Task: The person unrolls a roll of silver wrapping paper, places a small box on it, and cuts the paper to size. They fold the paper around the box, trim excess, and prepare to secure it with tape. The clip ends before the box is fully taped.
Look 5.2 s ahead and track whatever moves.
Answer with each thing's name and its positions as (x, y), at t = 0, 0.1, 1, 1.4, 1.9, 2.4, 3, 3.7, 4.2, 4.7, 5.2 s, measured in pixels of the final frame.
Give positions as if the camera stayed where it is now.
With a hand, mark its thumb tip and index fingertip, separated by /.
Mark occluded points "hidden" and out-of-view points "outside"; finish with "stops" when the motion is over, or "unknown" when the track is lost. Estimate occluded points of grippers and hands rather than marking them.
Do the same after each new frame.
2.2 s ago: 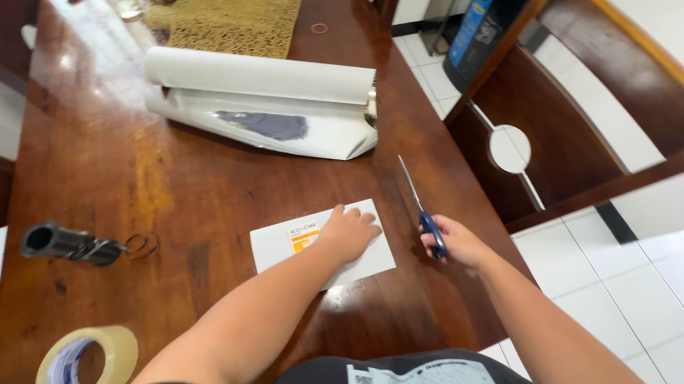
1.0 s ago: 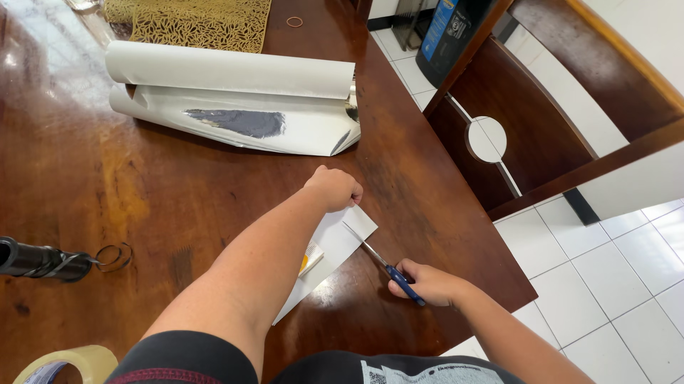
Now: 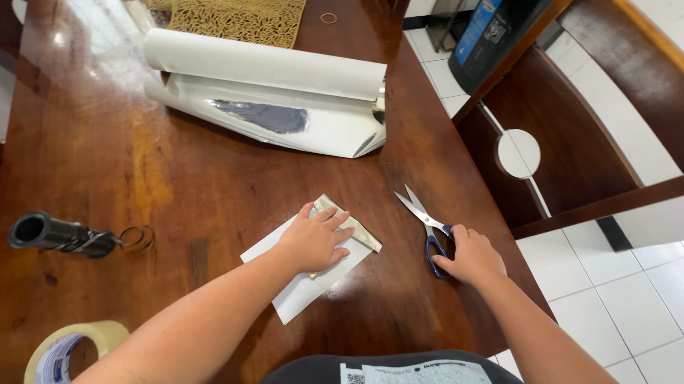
left hand: (347, 252)/(350, 229) (346, 254)/(349, 229) (347, 256)/(344, 227) (346, 256)/(343, 227) (347, 256)/(343, 227) (346, 256)/(342, 229) (344, 246)/(342, 217) (340, 243)/(341, 209) (339, 219)/(337, 187) (338, 224)/(340, 203) (330, 214)/(338, 205)
right hand: (434, 261)/(453, 233) (431, 253)/(445, 227) (363, 252)/(351, 226) (363, 253)/(350, 226) (362, 254)/(349, 226) (362, 252)/(348, 228) (365, 254)/(349, 229) (385, 288)/(376, 250) (382, 288)/(372, 249) (350, 236)/(348, 217) (363, 253)/(361, 221)

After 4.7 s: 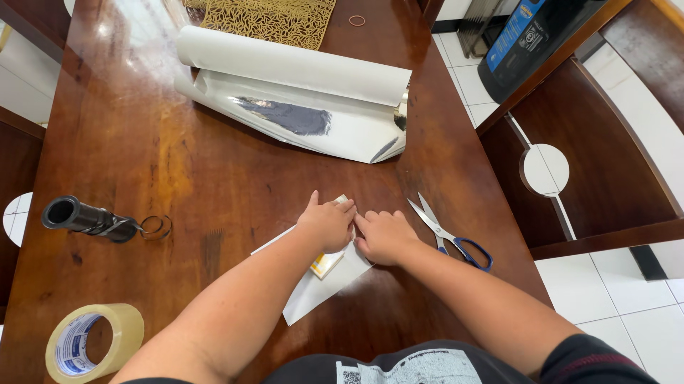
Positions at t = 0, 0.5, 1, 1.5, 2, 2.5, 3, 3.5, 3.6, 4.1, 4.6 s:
blue-handled scissors: (441, 233) (441, 233) (441, 233) (441, 233) (441, 233) (441, 233) (441, 233) (435, 232) (436, 234) (447, 270) (388, 294)
sheet of silver wrapping paper with white back: (316, 260) (314, 257) (317, 258) (318, 260) (316, 259) (319, 259) (314, 256) (311, 247) (311, 247) (311, 241) (316, 253)
left hand: (349, 229)/(353, 207) (342, 218)/(351, 210) (326, 199)/(340, 195) (354, 240)/(361, 230) (351, 224)/(352, 218) (346, 219)/(343, 202) (352, 240)/(362, 210) (367, 243)/(348, 222) (367, 235)/(342, 225) (359, 232)/(356, 231) (321, 255)/(320, 245)
right hand: (360, 242)/(359, 223) (372, 261)/(372, 228) (385, 283)/(385, 247) (372, 255)/(373, 224) (380, 269)/(376, 233) (389, 284)/(384, 248) (387, 286)/(385, 249) (444, 266)/(453, 240) (444, 267)/(453, 245) (462, 280)/(445, 290) (414, 292)/(394, 308)

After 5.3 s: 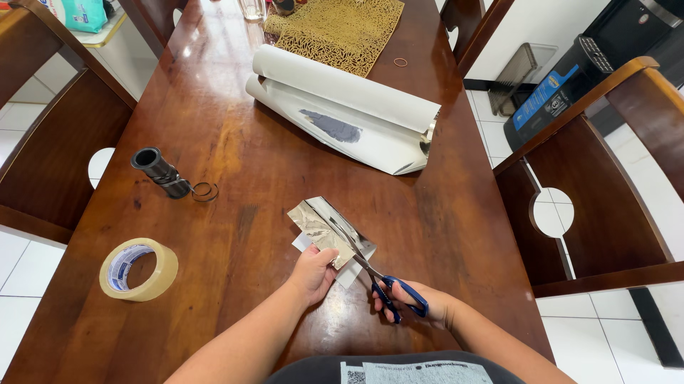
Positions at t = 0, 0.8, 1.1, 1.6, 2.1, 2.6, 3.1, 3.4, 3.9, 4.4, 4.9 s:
blue-handled scissors: (369, 269) (368, 268) (368, 267) (371, 268) (371, 269) (374, 268) (365, 259) (359, 252) stops
left hand: (336, 250)/(343, 237) (338, 248)/(345, 237) (339, 248)/(344, 239) (339, 250)/(344, 241) (339, 249)/(343, 240) (318, 217)/(317, 218) stops
right hand: (393, 280)/(377, 295) (392, 283)/(378, 296) (390, 284)/(382, 297) (391, 283)/(387, 296) (390, 285)/(388, 297) (393, 284)/(391, 295) (386, 273)/(380, 286) (376, 260)/(369, 275) (370, 256)/(371, 273) (369, 260)/(375, 272) (370, 263)/(377, 272)

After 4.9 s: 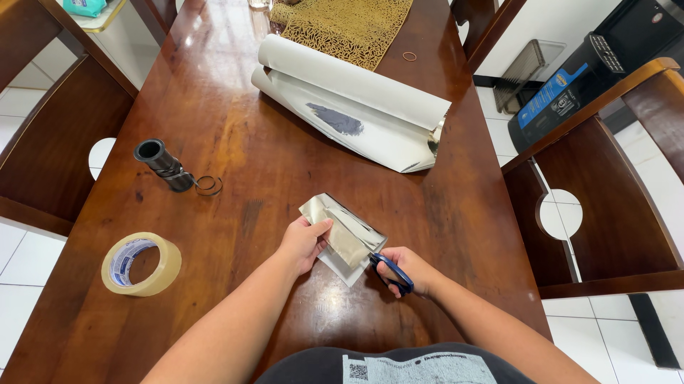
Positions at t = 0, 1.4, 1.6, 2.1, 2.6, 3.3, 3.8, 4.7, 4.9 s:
blue-handled scissors: (370, 254) (438, 250) (422, 247) (365, 261) (345, 246) (347, 245) (375, 241) (453, 244) (453, 244)
sheet of silver wrapping paper with white back: (345, 239) (362, 232) (355, 235) (348, 242) (344, 238) (346, 238) (361, 228) stops
narrow strip of silver paper: hidden hidden hidden hidden hidden hidden (326, 233) (424, 246) (459, 224)
left hand: (326, 219)/(326, 217) (368, 186)/(362, 187) (346, 198)/(338, 185) (318, 225)/(316, 221) (321, 231)/(320, 227) (322, 230)/(322, 227) (317, 222)/(316, 220) (401, 236)/(398, 229) (355, 219)/(349, 206)
right hand: (378, 265)/(384, 273) (444, 271)/(438, 282) (441, 262)/(420, 278) (377, 266)/(373, 285) (358, 249)/(358, 272) (357, 251)/(363, 268) (376, 250)/(377, 256) (426, 246)/(428, 248) (464, 230)/(465, 229)

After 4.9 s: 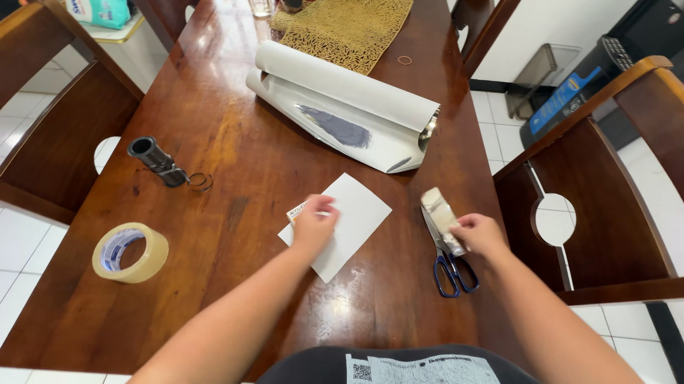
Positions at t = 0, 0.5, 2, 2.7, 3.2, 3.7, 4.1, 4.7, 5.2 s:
sheet of silver wrapping paper with white back: (339, 226) (340, 223) (329, 240) stops
small white and orange box: (302, 219) (311, 222) (293, 207) stops
roll of clear packing tape: (130, 253) (130, 253) (161, 247) (252, 260) (287, 259) (283, 258) (244, 266) (181, 252) (180, 253)
narrow strip of silver paper: (444, 222) (458, 235) stops
left hand: (337, 214)/(332, 201) (323, 249)/(298, 200) (162, 247)/(175, 241) (253, 247)/(261, 245) (249, 247)/(265, 239) (239, 252)/(264, 239) (235, 250)/(241, 249) (176, 230)/(180, 233) (176, 231)/(184, 232)
right hand: (450, 229)/(452, 227) (373, 218)/(385, 192) (184, 251)/(192, 236) (291, 243)/(293, 247) (345, 233)/(323, 229) (330, 225)/(311, 227) (290, 245)/(284, 244) (243, 237)/(242, 235) (241, 238)/(238, 236)

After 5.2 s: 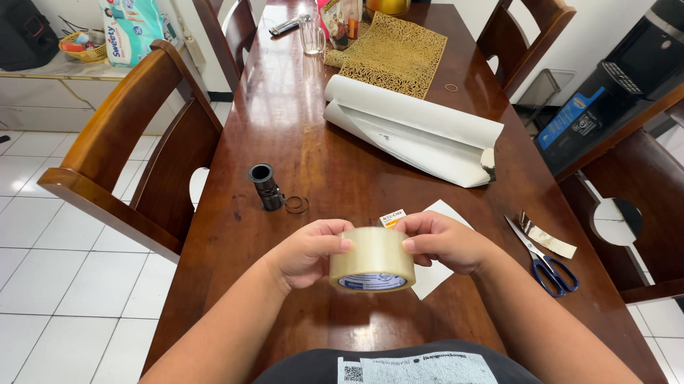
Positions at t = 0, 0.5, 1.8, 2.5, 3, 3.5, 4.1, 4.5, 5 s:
roll of clear packing tape: (372, 260) (376, 256) (382, 246) (384, 252) (383, 250) (390, 254) (390, 255) (389, 257) (382, 244)
left hand: (352, 243)/(353, 244) (349, 241)/(350, 240) (378, 229)/(375, 240) (371, 231)/(381, 239) (373, 237)/(379, 241) (373, 239)/(377, 231) (372, 229)/(376, 227) (370, 234)/(375, 230) (382, 248)/(369, 225)
right hand: (404, 246)/(393, 245) (409, 244)/(398, 243) (401, 267)/(383, 225) (404, 271)/(385, 230) (405, 270)/(386, 228) (407, 274)/(390, 229) (405, 273)/(388, 230) (406, 274)/(388, 234) (401, 267)/(390, 224)

